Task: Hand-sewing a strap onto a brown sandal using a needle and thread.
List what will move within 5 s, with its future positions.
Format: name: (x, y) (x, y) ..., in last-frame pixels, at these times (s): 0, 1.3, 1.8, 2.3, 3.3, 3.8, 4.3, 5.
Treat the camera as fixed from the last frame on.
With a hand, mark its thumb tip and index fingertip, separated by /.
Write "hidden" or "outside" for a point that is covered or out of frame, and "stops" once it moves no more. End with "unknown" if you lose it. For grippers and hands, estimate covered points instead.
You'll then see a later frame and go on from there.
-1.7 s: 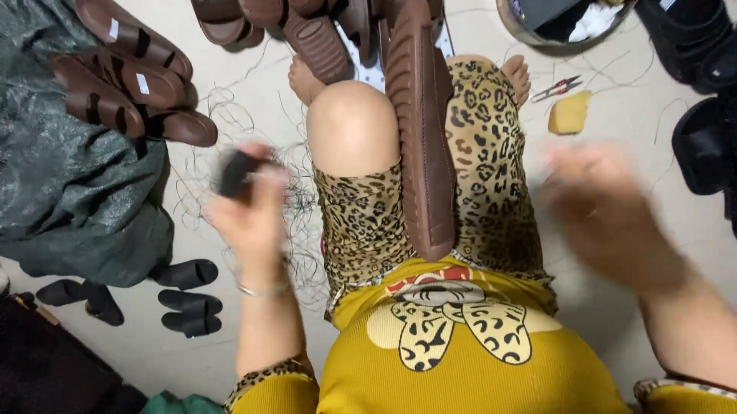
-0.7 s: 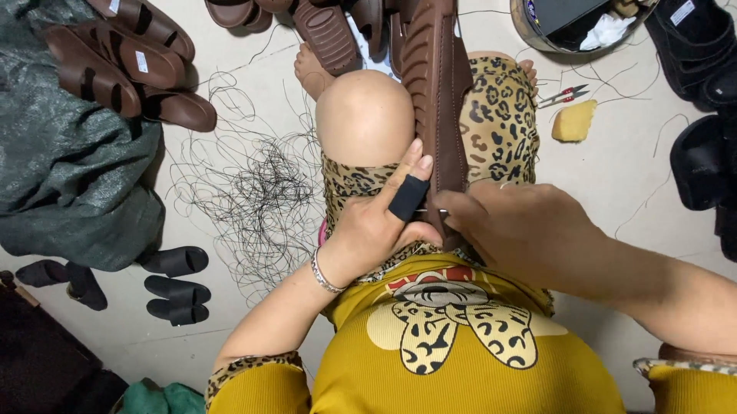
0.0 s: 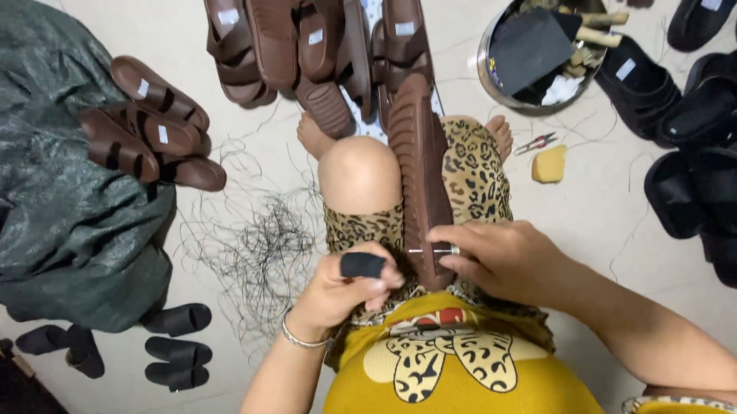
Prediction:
sewing awl with metal needle: (443, 251) (530, 254) (493, 253) (526, 216) (496, 243) (478, 259) (583, 168) (475, 247)
black sewing thread: hidden (460, 247) (469, 247) (465, 226) (451, 252) (444, 267) (436, 258) (427, 246)
left hand: (385, 278)/(394, 276) (388, 258)/(393, 235) (397, 258)/(404, 245) (383, 251)/(390, 229) (304, 236)/(302, 216) (412, 265)/(380, 262) (307, 255)/(304, 260) (431, 279)/(405, 203)
right hand: (444, 256)/(422, 228) (514, 275)/(495, 247) (484, 274)/(493, 265) (501, 214)/(495, 210) (686, 146)/(656, 133) (474, 268)/(452, 258) (555, 167)/(562, 139) (490, 268)/(449, 243)

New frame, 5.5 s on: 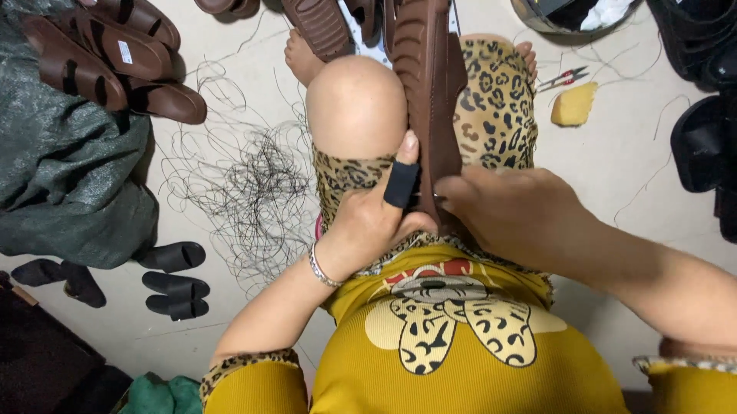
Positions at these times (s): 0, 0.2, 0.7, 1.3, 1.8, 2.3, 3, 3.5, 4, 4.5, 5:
sewing awl with metal needle: (438, 195) (449, 191) (457, 193) (484, 227) (477, 205) (502, 186) (548, 152) (477, 196) (477, 192) (459, 184) (479, 190)
left hand: (439, 227)/(407, 147) (436, 231)/(402, 155) (436, 223)/(427, 216) (393, 206)/(390, 175) (406, 210)/(402, 178) (303, 186)/(304, 164) (419, 243)/(401, 265) (422, 228)/(402, 145) (446, 220)/(426, 143) (422, 212)/(401, 154) (429, 203)/(430, 177)
right hand: (469, 200)/(461, 197) (452, 199)/(449, 181) (497, 214)/(475, 182) (499, 240)/(490, 219) (477, 200)/(485, 197) unknown

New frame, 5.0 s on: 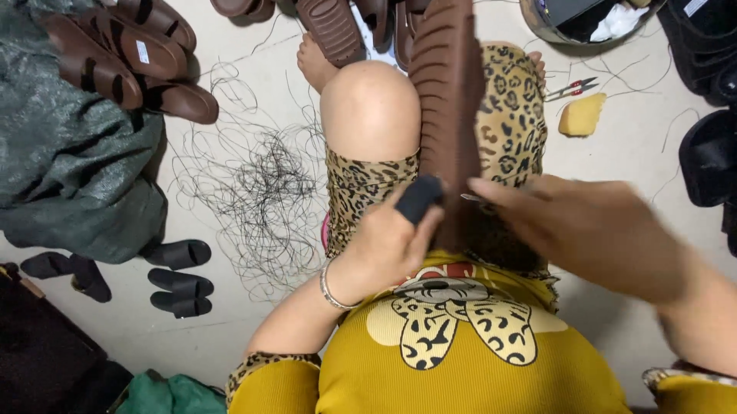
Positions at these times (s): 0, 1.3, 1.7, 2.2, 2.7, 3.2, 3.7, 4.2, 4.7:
brown sandal with stitched sole: (449, 121) (434, 187) (441, 186) (441, 186) (440, 191) (445, 186) (440, 194) stops
sewing awl with metal needle: (481, 200) (710, 171) (685, 170) (651, 168) (475, 247) (429, 236) (451, 244) (527, 248) (560, 272)
black sewing thread: hidden (444, 242) hidden hidden hidden hidden (408, 234) (395, 181) (372, 187)
left hand: (432, 210)/(434, 186) (426, 276)/(404, 254) (361, 191)/(354, 190) (258, 146)/(265, 147) (431, 277)/(420, 187) (442, 268)/(421, 188) (402, 243)/(413, 228) (383, 228)/(369, 189) (435, 276)/(419, 283)
right hand: (518, 216)/(496, 177) (676, 158)/(677, 138) (514, 299)/(516, 308) (613, 165)/(620, 137) (490, 264)/(459, 245) (465, 266)/(460, 248) (450, 250)/(448, 218) (506, 259)/(492, 251) (512, 280)/(507, 281)

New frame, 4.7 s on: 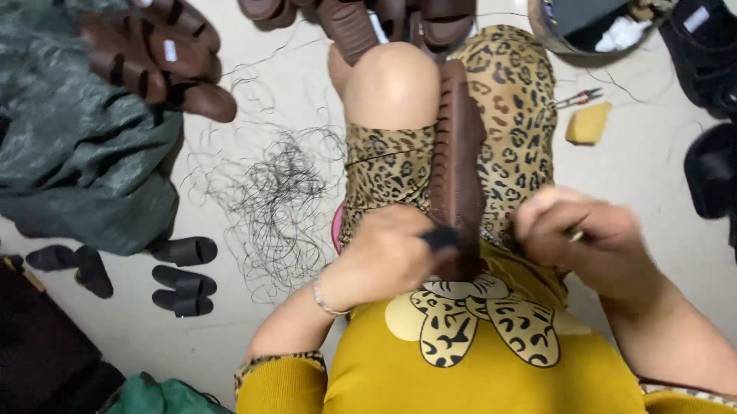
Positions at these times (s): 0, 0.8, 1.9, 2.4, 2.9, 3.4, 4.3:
sewing awl with metal needle: (575, 235) hidden (551, 218) (546, 210) (485, 248) (506, 220) (546, 166)
black sewing thread: (391, 155) (467, 213) (486, 227) (495, 203) (432, 267) hidden hidden
left hand: (450, 243)/(433, 252) (437, 307)/(431, 303) (454, 297)/(417, 281) (473, 247)/(457, 253) (407, 304)/(425, 307) (271, 171)/(262, 161) (414, 270)/(394, 288)
right hand: (527, 245)/(521, 246) (575, 218)/(583, 227) (523, 235)/(502, 231) (533, 200)/(501, 189) (453, 253)/(438, 242) outside (525, 170)/(528, 217)

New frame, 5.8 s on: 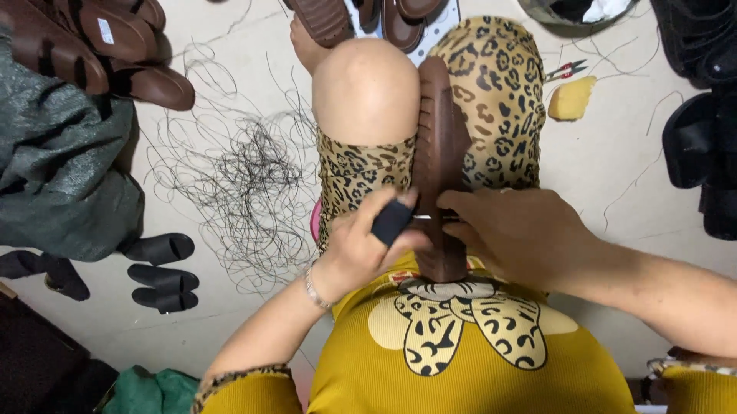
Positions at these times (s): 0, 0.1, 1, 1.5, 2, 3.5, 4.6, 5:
sewing awl with metal needle: (447, 216) (455, 220) (572, 218) (522, 230) (531, 239) (527, 228) (476, 207) (475, 207)
black sewing thread: hidden hidden (485, 220) (462, 223) (465, 238) (445, 220) hidden hidden
left hand: (419, 235)/(399, 194) (400, 251)/(402, 231) (393, 215)/(400, 196) (404, 218)/(404, 194) (405, 223)/(404, 206) (417, 262)/(403, 277) (416, 238)/(402, 174) (429, 250)/(415, 165)
right hand: (454, 233)/(447, 207) (460, 231)/(450, 203) (536, 236)/(527, 223) (486, 234)/(489, 237) (491, 253)/(510, 269) (497, 223)/(482, 186) (497, 230)/(460, 195) (496, 225)/(459, 201)

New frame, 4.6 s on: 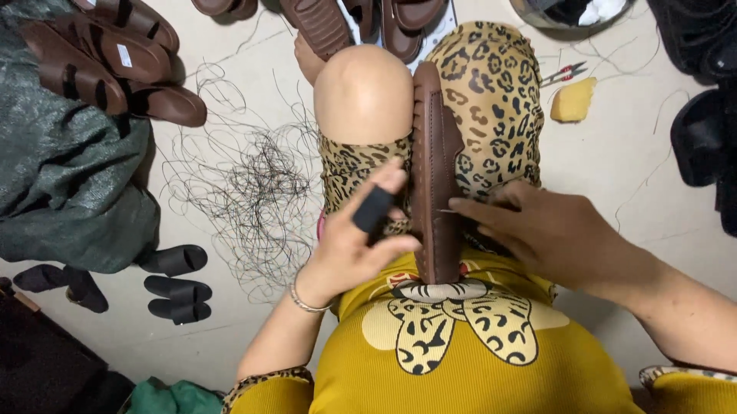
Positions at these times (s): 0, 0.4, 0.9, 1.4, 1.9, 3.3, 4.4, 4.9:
sewing awl with metal needle: (474, 212) (474, 212) (470, 211) (425, 201) (460, 207) (511, 236) (730, 159) (478, 278)
black sewing thread: hidden hidden hidden hidden (405, 208) (449, 231) (451, 225) (391, 192)
left hand: (415, 243)/(398, 181) (430, 254)/(413, 172) (444, 247)/(425, 173) (443, 241)/(415, 169) (382, 232)/(390, 226) (460, 281)/(414, 187) (397, 264)/(397, 272) (306, 83)/(340, 71)
right hand: (496, 234)/(458, 200) (495, 228)/(457, 205) (525, 246)/(461, 202) (445, 218)/(452, 204) (455, 217)/(440, 181) (488, 243)/(485, 251) (709, 131)/(713, 119) (503, 273)/(487, 285)

